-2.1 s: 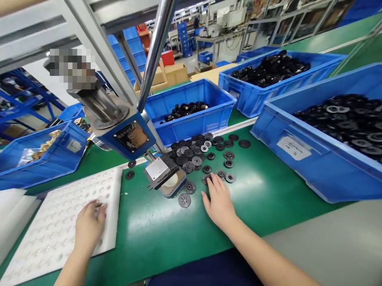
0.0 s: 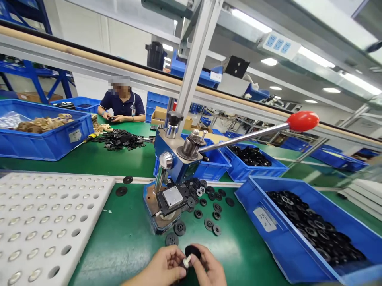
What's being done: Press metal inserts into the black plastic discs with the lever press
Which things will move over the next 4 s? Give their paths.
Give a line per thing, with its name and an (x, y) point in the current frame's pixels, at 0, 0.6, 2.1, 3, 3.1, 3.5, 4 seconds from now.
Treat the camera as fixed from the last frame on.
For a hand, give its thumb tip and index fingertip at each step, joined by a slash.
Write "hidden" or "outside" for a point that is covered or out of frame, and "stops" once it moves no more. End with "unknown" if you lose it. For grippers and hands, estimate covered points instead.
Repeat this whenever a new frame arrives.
dark cylindrical metal insert with shaft: (185, 262) (184, 257) (180, 254) (179, 257) (178, 259) hidden hidden
large flat black plastic disc: hidden (190, 249) (179, 255) (179, 257) (178, 259) (179, 262) (180, 263)
small black plastic disc with hub: (216, 230) (216, 230) (196, 243) (199, 245) (197, 250) (182, 265) (183, 267)
left hand: (189, 276)/(183, 265) (188, 265)/(184, 263) (185, 271)/(182, 264) (183, 263)/(182, 268) (181, 262)/(183, 264) (180, 265)/(187, 259) (181, 267)/(187, 261)

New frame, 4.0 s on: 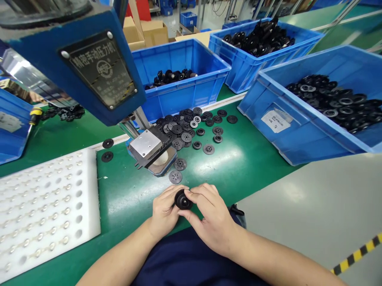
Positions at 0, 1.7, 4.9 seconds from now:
dark cylindrical metal insert with shaft: hidden (185, 188) (139, 133)
large flat black plastic disc: (182, 199) (190, 185) (142, 141)
small black plastic disc with hub: (185, 201) (195, 183) hidden
left hand: (186, 199)/(191, 192) (195, 193)/(186, 186) (152, 135)/(145, 131)

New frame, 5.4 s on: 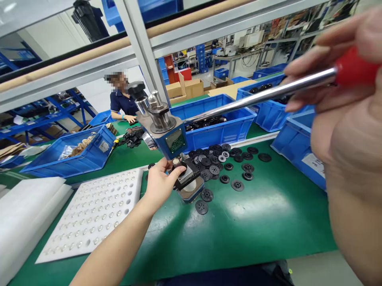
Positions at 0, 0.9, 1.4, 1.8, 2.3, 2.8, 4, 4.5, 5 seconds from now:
dark cylindrical metal insert with shaft: (176, 163) (204, 233) (222, 267) (229, 281) outside (216, 261) (180, 160) (183, 161) (181, 200)
large flat black plastic disc: (177, 169) (207, 231) (231, 262) (233, 275) (228, 266) (223, 257) (182, 167) (184, 167) (192, 202)
small black plastic disc with hub: hidden (211, 231) (235, 260) (232, 259) (230, 258) (227, 256) hidden hidden (197, 202)
steel press lever with red knob: hidden (189, 80) hidden hidden hidden hidden hidden hidden (218, 79)
left hand: (183, 166)/(180, 162) (202, 225)/(208, 237) (230, 274)/(229, 272) (224, 276)/(227, 278) (228, 281)/(232, 280) (220, 264)/(222, 273) (187, 165)/(185, 163) (187, 165)/(188, 160) (182, 197)/(183, 192)

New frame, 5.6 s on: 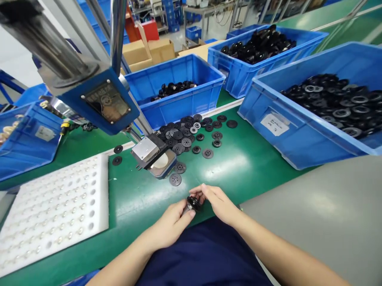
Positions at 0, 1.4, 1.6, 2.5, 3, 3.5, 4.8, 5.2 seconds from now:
dark cylindrical metal insert with shaft: (189, 207) hidden (199, 214) (137, 138) (139, 139) (141, 141) (143, 142) (145, 145)
large flat black plastic disc: (192, 203) (201, 214) (203, 213) (142, 145) (143, 145) (144, 147) (145, 147) (148, 150)
steel press lever with red knob: (118, 32) (118, 32) (118, 32) hidden hidden (218, 109) (208, 118) (203, 125)
left hand: (196, 210)/(194, 216) (205, 220)/(204, 212) (203, 221)/(202, 211) (148, 143)/(144, 135) (150, 141)/(144, 134) (150, 141)/(145, 136) (149, 142)/(147, 142) (150, 144)/(148, 140)
right hand: (200, 186)/(188, 196) (191, 199)/(183, 204) (194, 188)/(181, 196) unknown

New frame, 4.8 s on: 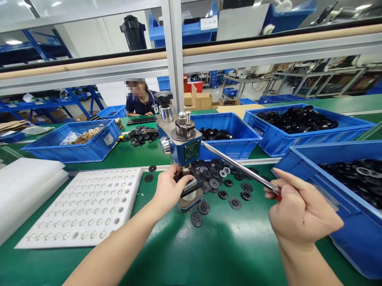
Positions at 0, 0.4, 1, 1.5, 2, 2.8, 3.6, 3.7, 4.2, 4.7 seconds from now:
dark cylindrical metal insert with shaft: (184, 172) (184, 174) (185, 174) (185, 174) (181, 215) (198, 242) (198, 249) stops
large flat black plastic disc: (185, 177) (186, 179) (186, 179) (185, 179) (183, 216) (199, 242) (207, 249) (208, 250) (209, 251) (206, 250)
small black plastic disc with hub: hidden hidden hidden hidden (185, 215) (201, 240) (211, 250) stops
steel press lever with red knob: (245, 170) (237, 173) (235, 171) (233, 173) (204, 111) stops
left hand: (190, 174)/(187, 173) (189, 176)/(188, 171) (191, 175)/(187, 173) (191, 175)/(186, 173) (180, 211)/(183, 213) (196, 239)/(202, 243) (201, 248)/(199, 250) (203, 249)/(200, 251) (206, 252)/(202, 251) (207, 257)/(202, 249)
right hand: (286, 181)/(279, 165) (272, 193)/(263, 179) (267, 188)/(263, 176) (266, 188)/(255, 185) unknown

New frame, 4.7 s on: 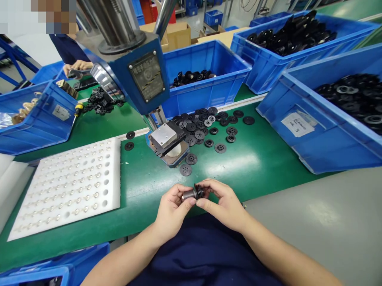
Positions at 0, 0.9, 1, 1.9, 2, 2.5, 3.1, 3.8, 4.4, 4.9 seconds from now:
dark cylindrical metal insert with shaft: (188, 195) (188, 193) (189, 194) (189, 193) (187, 192) (194, 201) (197, 201) (196, 198) (197, 200) (194, 199)
large flat black plastic disc: (196, 192) (189, 193) (190, 194) (194, 189) (191, 188) (201, 198) (201, 200) (201, 195) (201, 198) (199, 198)
small black plastic disc with hub: (201, 191) (189, 192) (190, 192) (195, 187) (193, 186) (205, 196) (205, 198) (205, 195) (205, 196) (202, 197)
left hand: (197, 198)/(193, 193) (194, 197)/(191, 192) (194, 197)/(192, 192) (197, 196)/(191, 199) (196, 195)/(191, 197) (200, 204)/(199, 205) (197, 203)/(202, 206) (199, 200)/(201, 205) (197, 202)/(202, 206) (195, 201)/(200, 200)
right hand: (196, 201)/(196, 190) (203, 199)/(207, 199) (201, 201)/(201, 191) (203, 189)/(196, 174) (208, 183)/(202, 176) (202, 209)/(197, 185) (201, 207)/(199, 181) (208, 198)/(202, 180) (199, 205)/(199, 181) (200, 205)/(197, 189)

